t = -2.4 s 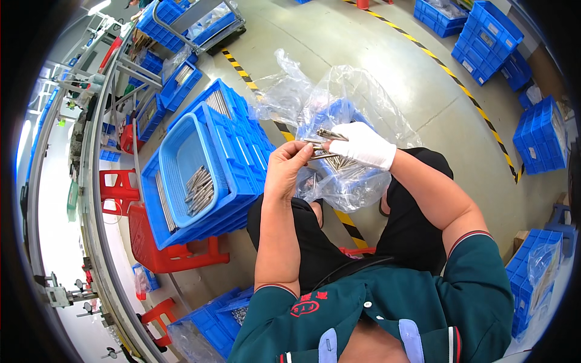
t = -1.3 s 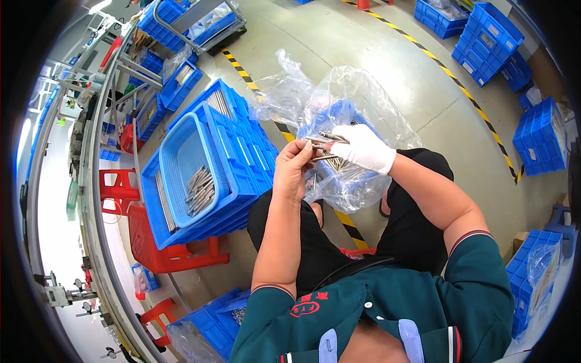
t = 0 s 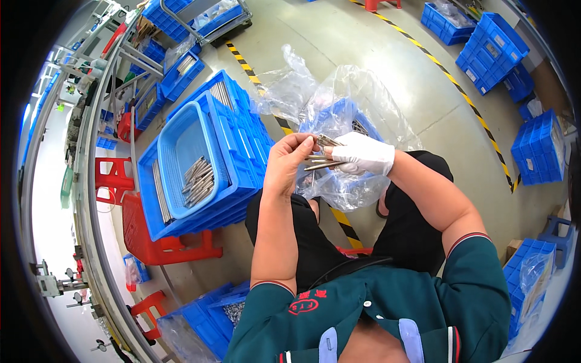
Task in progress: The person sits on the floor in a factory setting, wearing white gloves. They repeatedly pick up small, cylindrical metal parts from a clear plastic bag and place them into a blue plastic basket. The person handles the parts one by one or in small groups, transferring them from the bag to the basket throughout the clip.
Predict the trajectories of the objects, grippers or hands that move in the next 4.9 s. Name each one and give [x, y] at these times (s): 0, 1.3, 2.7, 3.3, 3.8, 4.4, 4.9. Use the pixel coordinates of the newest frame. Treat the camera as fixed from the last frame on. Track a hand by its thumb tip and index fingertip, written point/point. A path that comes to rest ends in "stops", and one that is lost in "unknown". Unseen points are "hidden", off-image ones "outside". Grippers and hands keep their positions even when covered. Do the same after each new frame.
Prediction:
bunch of metal rods: [325, 152] [328, 158] [328, 154] [327, 157] [327, 161] [327, 163] [326, 167]
left hand: [308, 139]/[313, 137] [318, 155]/[319, 151] [308, 139]/[311, 139] [314, 145]/[316, 146] [319, 149]/[319, 152] stops
right hand: [326, 151]/[337, 164] [330, 158]/[342, 167] [328, 154]/[343, 164] [327, 155]/[344, 166] [327, 161]/[342, 169] [325, 164]/[346, 174] [326, 167]/[344, 174]

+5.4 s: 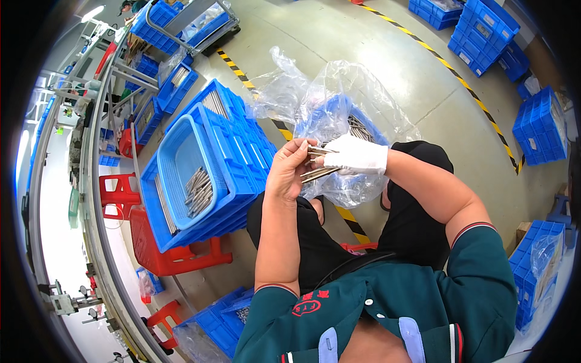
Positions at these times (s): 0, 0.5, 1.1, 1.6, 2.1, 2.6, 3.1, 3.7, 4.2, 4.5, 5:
bunch of metal rods: [320, 162] [317, 164] [312, 153] [337, 173] [321, 138] [326, 143] [320, 164] [315, 140] [321, 124] stops
left hand: [304, 144]/[312, 144] [306, 144]/[313, 145] [281, 132]/[291, 137] [332, 135]/[339, 144] [314, 129]/[324, 119] [310, 132]/[321, 132] [309, 133]/[310, 140] [273, 126]/[284, 132] [290, 131]/[302, 130] [293, 131]/[304, 130] [304, 133]/[312, 133]
right hand: [319, 161]/[335, 172] [318, 163]/[331, 172] [320, 145]/[327, 158] [321, 182]/[329, 183] [304, 125]/[308, 125] [324, 110]/[321, 126] [317, 157]/[319, 176] [317, 146]/[322, 158] [326, 133]/[331, 139] [326, 135]/[329, 134] [326, 134]/[330, 131]

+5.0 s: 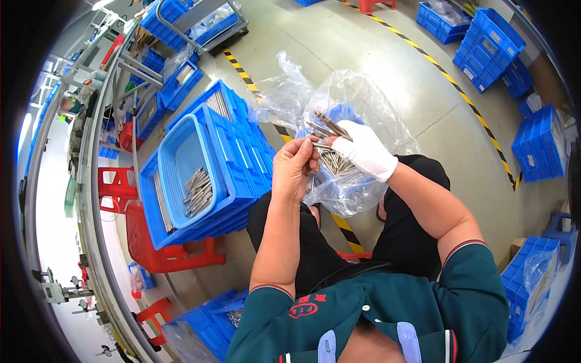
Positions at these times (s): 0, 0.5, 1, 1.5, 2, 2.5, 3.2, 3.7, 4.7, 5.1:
bunch of metal rods: [328, 132] [323, 141] [321, 144] [318, 148] [320, 151] [323, 148] [322, 147] [320, 151] [319, 160] [320, 166]
left hand: [307, 140]/[315, 140] [300, 139]/[305, 142] [302, 141]/[305, 147] [294, 143]/[299, 147] [298, 146]/[302, 153] [295, 148]/[304, 144] [299, 145]/[303, 148] [294, 141]/[297, 143] [295, 146]/[295, 148] [304, 153]/[303, 153]
right hand: [329, 142]/[333, 140] [326, 147]/[333, 149] [325, 150]/[333, 150] [321, 154]/[329, 156] [324, 157]/[330, 157] [326, 153]/[331, 157] [324, 153]/[333, 159] [322, 154]/[330, 162] [321, 164]/[333, 170] [321, 169]/[335, 178]

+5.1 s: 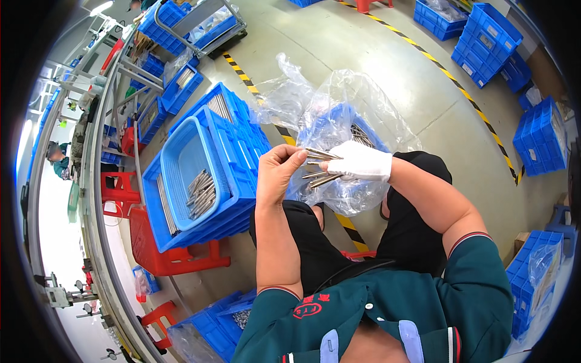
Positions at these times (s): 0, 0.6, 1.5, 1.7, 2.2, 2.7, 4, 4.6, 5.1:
bunch of metal rods: [322, 165] [320, 171] [317, 169] [319, 169] [323, 163] [311, 135] hidden hidden hidden
left hand: [305, 153]/[305, 153] [303, 153]/[303, 152] [299, 148]/[304, 153] [301, 150]/[305, 153] [311, 146]/[313, 147] [287, 140]/[286, 140] [302, 159]/[299, 160] [331, 167]/[324, 166] [332, 168]/[326, 166]
right hand: [323, 168]/[337, 177] [321, 173]/[337, 180] [321, 172]/[335, 176] [323, 172]/[335, 176] [325, 166]/[336, 170] [312, 141]/[321, 149] [344, 119]/[350, 117] [357, 149]/[362, 145] [364, 151]/[367, 153]

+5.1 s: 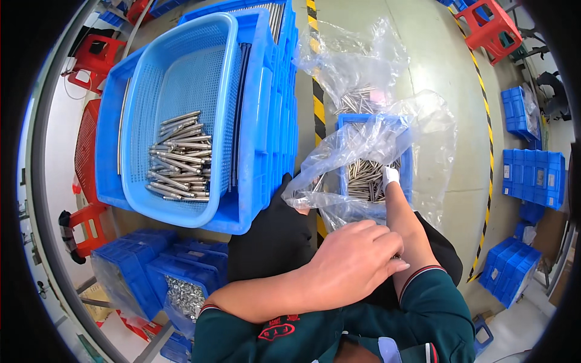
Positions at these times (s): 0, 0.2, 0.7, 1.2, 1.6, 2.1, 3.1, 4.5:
bunch of metal rods: hidden hidden [390, 175] [369, 178] [362, 183] hidden hidden [413, 193]
left hand: [400, 264]/[393, 253] [401, 264]/[393, 251] [405, 264]/[395, 252] [406, 263]/[395, 253] [402, 261]/[391, 251] [401, 267]/[392, 257] [390, 257]/[385, 246] [354, 141]/[367, 153]
right hand: [380, 168]/[380, 170] [382, 164]/[379, 165] [398, 166]/[397, 169] [362, 178]/[363, 177] [355, 185]/[357, 185] [359, 187]/[359, 183] [348, 184]/[347, 183] [405, 200]/[400, 194]

